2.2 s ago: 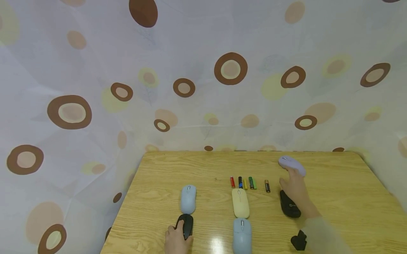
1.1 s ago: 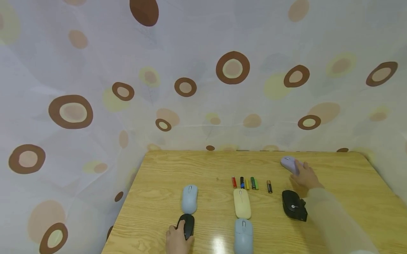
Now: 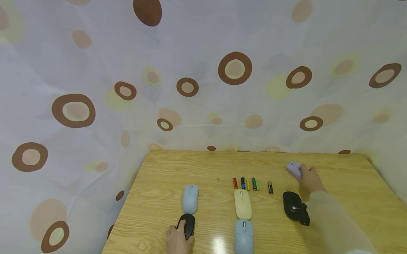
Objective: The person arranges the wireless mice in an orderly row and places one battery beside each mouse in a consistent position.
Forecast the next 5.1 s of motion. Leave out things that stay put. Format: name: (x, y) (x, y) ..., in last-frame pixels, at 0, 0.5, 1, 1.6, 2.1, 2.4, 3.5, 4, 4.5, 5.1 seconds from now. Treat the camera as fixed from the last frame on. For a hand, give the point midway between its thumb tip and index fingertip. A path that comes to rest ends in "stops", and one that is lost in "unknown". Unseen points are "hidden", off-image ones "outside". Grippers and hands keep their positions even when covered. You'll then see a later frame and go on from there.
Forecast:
lavender wireless mouse: (295, 171) (297, 172) (300, 171) (306, 173) (305, 196) (302, 213) hidden (299, 237) (299, 232) (299, 244)
right hand: (301, 170) (303, 173) (304, 171) (307, 172) (305, 194) (304, 209) unknown

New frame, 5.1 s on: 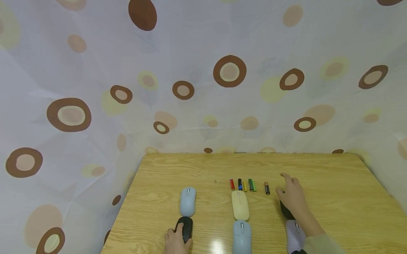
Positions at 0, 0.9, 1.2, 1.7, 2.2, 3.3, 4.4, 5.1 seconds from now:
black and copper battery: (267, 188) (265, 184) (265, 184) (268, 181) (301, 181) (304, 206) (303, 206) (305, 209)
right hand: (282, 179) (268, 184) (267, 185) (270, 178) (299, 179) (304, 203) (304, 202) (288, 180)

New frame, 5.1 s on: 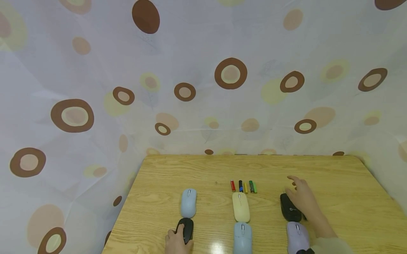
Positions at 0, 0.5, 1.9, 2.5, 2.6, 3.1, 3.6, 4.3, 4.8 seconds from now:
light green battery: (256, 188) (256, 188) (255, 187) (258, 185) (259, 184) (260, 187) (256, 202) (253, 206) (253, 206)
right hand: (288, 181) (266, 181) (257, 185) (260, 182) (261, 180) (261, 186) (259, 199) (255, 204) (255, 204)

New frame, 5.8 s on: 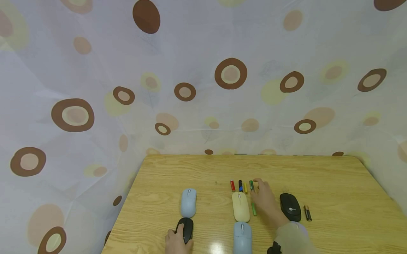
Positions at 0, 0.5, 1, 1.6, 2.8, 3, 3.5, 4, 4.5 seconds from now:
dark green battery: (252, 186) (252, 185) (251, 185) (251, 185) (224, 181) (218, 186) (207, 195) (202, 200) (201, 201)
right hand: (256, 183) (254, 180) (252, 183) (253, 183) (228, 180) (221, 183) (211, 194) (206, 198) (205, 199)

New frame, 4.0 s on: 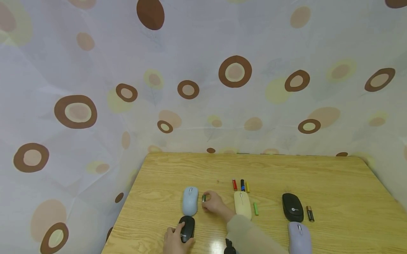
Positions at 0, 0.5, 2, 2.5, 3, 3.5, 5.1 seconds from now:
yellow battery: (247, 187) (247, 187) (247, 187) (248, 186) (248, 186) (248, 185) (267, 173)
right hand: (208, 197) (206, 197) (213, 188) (237, 172) (251, 177) (251, 181) (268, 171)

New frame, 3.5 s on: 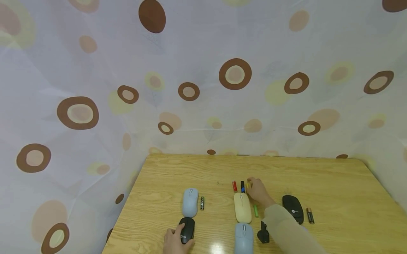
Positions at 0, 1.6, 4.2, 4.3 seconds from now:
yellow battery: (248, 187) (267, 175) hidden hidden
right hand: (251, 183) (268, 173) unknown

